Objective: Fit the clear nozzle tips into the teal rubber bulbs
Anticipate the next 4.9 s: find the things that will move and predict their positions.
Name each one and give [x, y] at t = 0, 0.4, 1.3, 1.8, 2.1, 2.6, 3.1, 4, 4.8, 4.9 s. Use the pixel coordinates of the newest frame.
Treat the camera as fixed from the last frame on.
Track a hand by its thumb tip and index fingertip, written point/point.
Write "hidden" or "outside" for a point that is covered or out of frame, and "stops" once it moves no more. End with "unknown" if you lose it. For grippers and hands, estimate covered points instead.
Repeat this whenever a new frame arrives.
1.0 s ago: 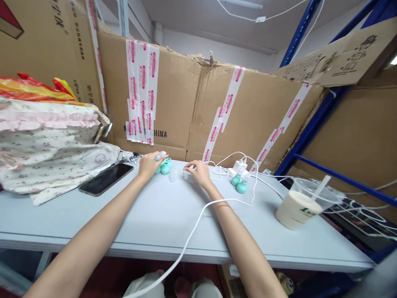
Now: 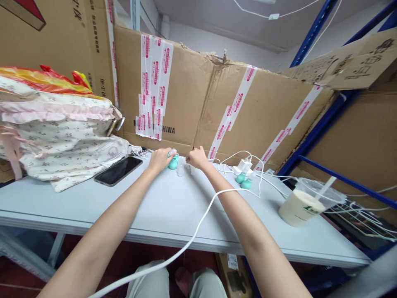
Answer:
teal rubber bulb: [169, 154] [171, 156] [171, 156] [171, 156] [171, 156] [171, 156] [174, 156] [179, 157] [188, 168] [188, 168]
clear nozzle tip: [174, 151] [175, 154] [175, 153] [175, 153] [175, 154] [175, 154] [188, 159] [183, 152] [195, 169] [195, 169]
left hand: [177, 154]/[171, 155] [178, 156]/[172, 157] [178, 156]/[172, 157] [178, 156]/[172, 156] [178, 156]/[172, 156] [178, 156]/[172, 156] [185, 164]/[184, 163] [185, 157]/[181, 151] [195, 172]/[196, 169] [195, 172]/[196, 169]
right hand: [189, 160]/[188, 160] [189, 165]/[188, 163] [188, 165]/[186, 166] [187, 166]/[186, 167] [187, 166]/[186, 167] [188, 164]/[187, 164] [190, 166]/[189, 163] [196, 178]/[196, 172] [199, 169]/[198, 171] [199, 169]/[198, 170]

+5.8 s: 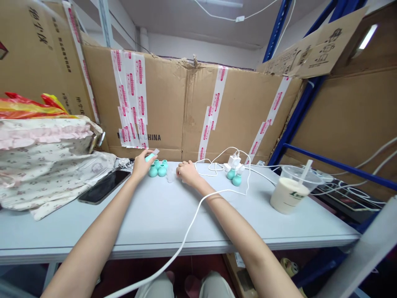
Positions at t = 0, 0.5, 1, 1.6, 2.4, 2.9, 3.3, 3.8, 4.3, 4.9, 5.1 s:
teal rubber bulb: [149, 158] [151, 158] [151, 160] [152, 159] [153, 159] [153, 159] [171, 165] [172, 162] [142, 156] [148, 168] [147, 168]
clear nozzle tip: [155, 152] [156, 153] [157, 155] [157, 154] [158, 154] [158, 154] [177, 164] [176, 163] [170, 172] stops
left hand: [157, 156]/[155, 152] [158, 158]/[156, 155] [158, 158]/[156, 155] [158, 158]/[156, 155] [159, 158]/[157, 155] [159, 158]/[158, 155] [174, 165]/[176, 161] [173, 164]/[172, 163] [148, 154]/[146, 153] [151, 163]/[148, 162] [152, 165]/[149, 163]
right hand: [179, 174]/[179, 175] [174, 174]/[174, 175] [177, 175]/[175, 175] [171, 179]/[168, 174] [173, 177]/[175, 175] [173, 176]/[175, 175] [176, 160]/[174, 161] [177, 161]/[173, 162] [169, 176]/[169, 171] [169, 174]/[168, 167] [186, 160]/[184, 158]

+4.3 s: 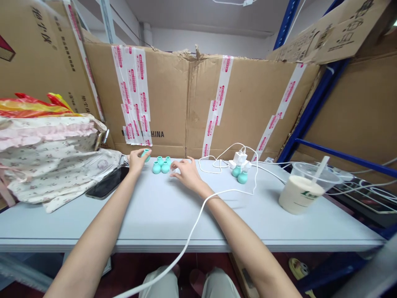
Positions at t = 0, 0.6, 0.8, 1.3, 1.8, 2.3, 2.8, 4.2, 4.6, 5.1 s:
teal rubber bulb: [145, 153] [150, 165] [150, 165] [151, 164] stops
teal rubber bulb: [236, 171] [236, 171] [236, 171] [219, 169] [199, 167] [174, 164] [167, 163] [172, 166] stops
clear nozzle tip: hidden hidden hidden hidden hidden [180, 159] [170, 155] [177, 163] stops
left hand: [150, 151]/[149, 150] [154, 160]/[152, 159] [155, 163]/[153, 160] [154, 163]/[153, 159] [161, 154]/[158, 144] [180, 162]/[181, 158] [176, 158]/[175, 157] [176, 165]/[178, 161] stops
right hand: [172, 173]/[171, 168] [172, 171]/[170, 164] [189, 157]/[187, 155] [234, 156]/[233, 152] [224, 151]/[218, 147] [182, 156]/[182, 153] [186, 153]/[188, 154] [182, 158]/[182, 160] stops

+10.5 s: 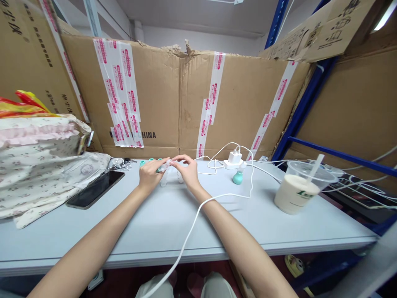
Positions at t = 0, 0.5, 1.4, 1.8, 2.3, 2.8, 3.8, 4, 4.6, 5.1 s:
teal rubber bulb: [159, 170] [149, 160] [146, 162] [148, 162] [160, 168] [160, 169] [159, 169] [163, 171] [167, 173] [170, 175]
clear nozzle tip: [165, 166] [155, 157] [151, 158] [152, 159] [166, 167] [165, 166] [164, 166] [167, 169] [174, 173] [173, 174]
left hand: [166, 165]/[169, 159] [159, 160]/[156, 157] [156, 163]/[153, 160] [156, 163]/[154, 160] [169, 172]/[165, 171] [172, 173]/[170, 174] [171, 172]/[168, 173] [173, 173]/[170, 175] [171, 174]/[170, 175] [173, 176]/[171, 177]
right hand: [171, 161]/[172, 161] [180, 161]/[177, 161] [172, 173]/[170, 171] [172, 171]/[170, 170] [168, 172]/[170, 171] [180, 182]/[180, 179] [182, 181]/[181, 176] [180, 171]/[180, 166] [177, 175]/[177, 176] [177, 176]/[177, 175]

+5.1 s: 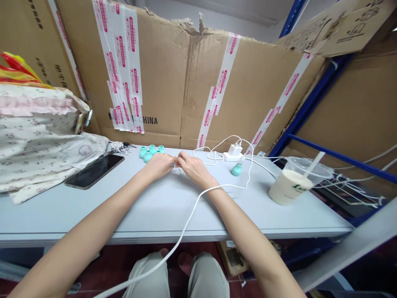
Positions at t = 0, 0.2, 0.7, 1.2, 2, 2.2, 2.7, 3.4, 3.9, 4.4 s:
teal rubber bulb: [172, 162] [173, 162] [173, 163] [174, 163] [141, 139] [142, 140] [148, 142] [168, 151] [139, 138] [137, 155]
clear nozzle tip: [176, 161] [178, 160] [176, 161] [178, 160] [143, 131] [144, 132] [152, 135] [174, 151] [172, 159] [164, 172]
left hand: [175, 163]/[173, 164] [174, 163]/[173, 163] [174, 163]/[173, 164] [177, 163]/[173, 163] [145, 135]/[144, 124] [146, 137]/[144, 125] [152, 140]/[153, 128] [170, 154]/[169, 152] [149, 136]/[147, 136] [143, 153]/[137, 154]
right hand: [179, 163]/[179, 163] [179, 160]/[180, 159] [181, 164]/[178, 163] [180, 161]/[178, 163] [174, 163]/[174, 165] [170, 165]/[170, 166] [169, 165]/[170, 163] [171, 151]/[170, 149] [173, 157]/[172, 150] [164, 177]/[160, 172]

